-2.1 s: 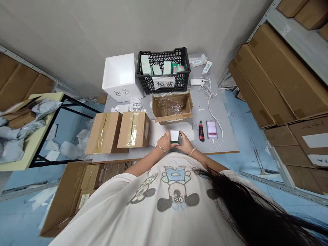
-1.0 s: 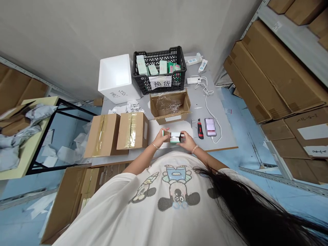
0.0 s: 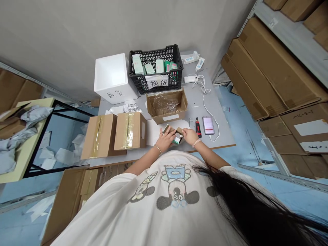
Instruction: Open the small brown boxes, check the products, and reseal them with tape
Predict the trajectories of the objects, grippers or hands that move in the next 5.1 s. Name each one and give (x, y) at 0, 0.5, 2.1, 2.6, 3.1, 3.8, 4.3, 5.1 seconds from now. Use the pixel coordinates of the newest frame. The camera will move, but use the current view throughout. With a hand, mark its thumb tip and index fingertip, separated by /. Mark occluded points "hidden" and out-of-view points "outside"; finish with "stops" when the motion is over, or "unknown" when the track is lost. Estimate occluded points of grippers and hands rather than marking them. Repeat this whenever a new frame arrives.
green and white product carton: (176, 137) (174, 136) (173, 132) (169, 132) (169, 133) (169, 133) (170, 134) (175, 135)
cream bottle with silver cap: hidden (176, 136) (182, 129) (190, 121) (191, 120) (192, 124) (190, 125) (182, 129)
left hand: (173, 144)/(177, 139) (169, 141)/(171, 142) (173, 141)/(169, 132) (168, 143)/(164, 134) (167, 144)/(163, 135) (167, 144)/(164, 135) (169, 145)/(166, 135) (172, 147)/(171, 137)
right hand: (182, 131)/(183, 134) (182, 133)/(178, 129) (182, 134)/(184, 129) (202, 113)/(203, 114) (204, 115)/(201, 117) (199, 122)/(203, 114) (194, 129)/(197, 117) (183, 132)/(181, 119)

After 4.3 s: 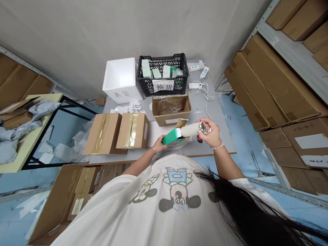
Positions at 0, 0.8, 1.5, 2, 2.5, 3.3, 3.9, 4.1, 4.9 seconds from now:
cream bottle with silver cap: (193, 129) (185, 132) (182, 130) (183, 130) hidden hidden hidden hidden hidden
right hand: (197, 133)/(200, 121) (186, 135)/(185, 123) (182, 134)/(184, 130) (183, 134)/(188, 132) (184, 130)/(185, 129) (185, 137)/(187, 135) (185, 127)/(186, 125) (184, 128)/(185, 124) (182, 125)/(179, 124)

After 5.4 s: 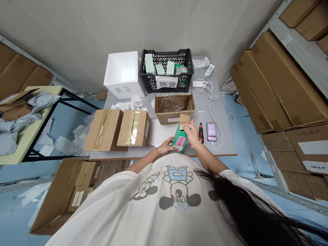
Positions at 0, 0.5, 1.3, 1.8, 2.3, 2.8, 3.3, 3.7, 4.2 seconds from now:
green and white product carton: (180, 138) (177, 134) (175, 130) (175, 132) (175, 133) (175, 133) (174, 130) (174, 134) (176, 127)
left hand: (178, 150)/(176, 140) (177, 145)/(174, 135) (174, 133)/(176, 130) (173, 137)/(175, 134) (174, 140)/(175, 137) (173, 140)/(175, 137) (171, 139)/(166, 125) (169, 148)/(170, 145) (169, 142)/(170, 136)
right hand: (182, 126)/(181, 125) (179, 128)/(177, 126) (175, 132)/(177, 130) (178, 137)/(178, 129) (179, 138)/(176, 135) (176, 141)/(173, 134) (177, 126)/(176, 118) (178, 127)/(178, 122) (181, 121)/(184, 114)

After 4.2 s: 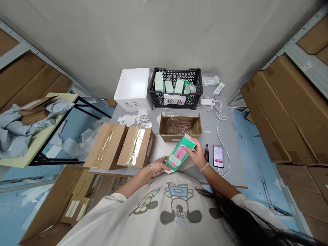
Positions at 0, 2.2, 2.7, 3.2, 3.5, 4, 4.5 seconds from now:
green and white product carton: (180, 152) hidden (167, 83) stops
small brown cardboard box with white label: (180, 127) (180, 127) (180, 127) (179, 128) (180, 138) (181, 148) (182, 146)
left hand: (172, 169)/(174, 160) (155, 109)/(151, 106) (156, 119)/(155, 116) (162, 129)/(162, 130) (155, 136)/(156, 138) (157, 151)/(149, 144) (170, 139)/(175, 133)

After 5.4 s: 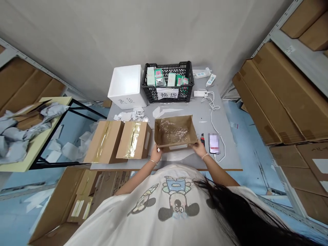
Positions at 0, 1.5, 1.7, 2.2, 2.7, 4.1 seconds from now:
left hand: (163, 148)/(161, 144) (162, 132)/(158, 127) (162, 132)/(158, 128) (168, 131)/(159, 118) (179, 131)/(179, 118) (173, 112)/(170, 115)
right hand: (190, 141)/(192, 138) (192, 132)/(196, 123) (192, 132)/(197, 124) (192, 132)/(196, 126) (192, 133)/(196, 127) (188, 145)/(189, 134)

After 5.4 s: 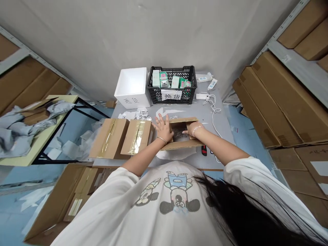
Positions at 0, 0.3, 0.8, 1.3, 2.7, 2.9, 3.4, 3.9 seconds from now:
small brown cardboard box with white label: (178, 133) (178, 131) (182, 133) (181, 133) (176, 130) (174, 134) (175, 142) (175, 145)
left hand: (173, 132)/(166, 115) (158, 126)/(151, 111) (160, 134)/(167, 131) (160, 132)/(155, 131) (153, 132)/(153, 130) (149, 140)/(153, 140) (164, 152)/(161, 150) (164, 156)/(161, 155)

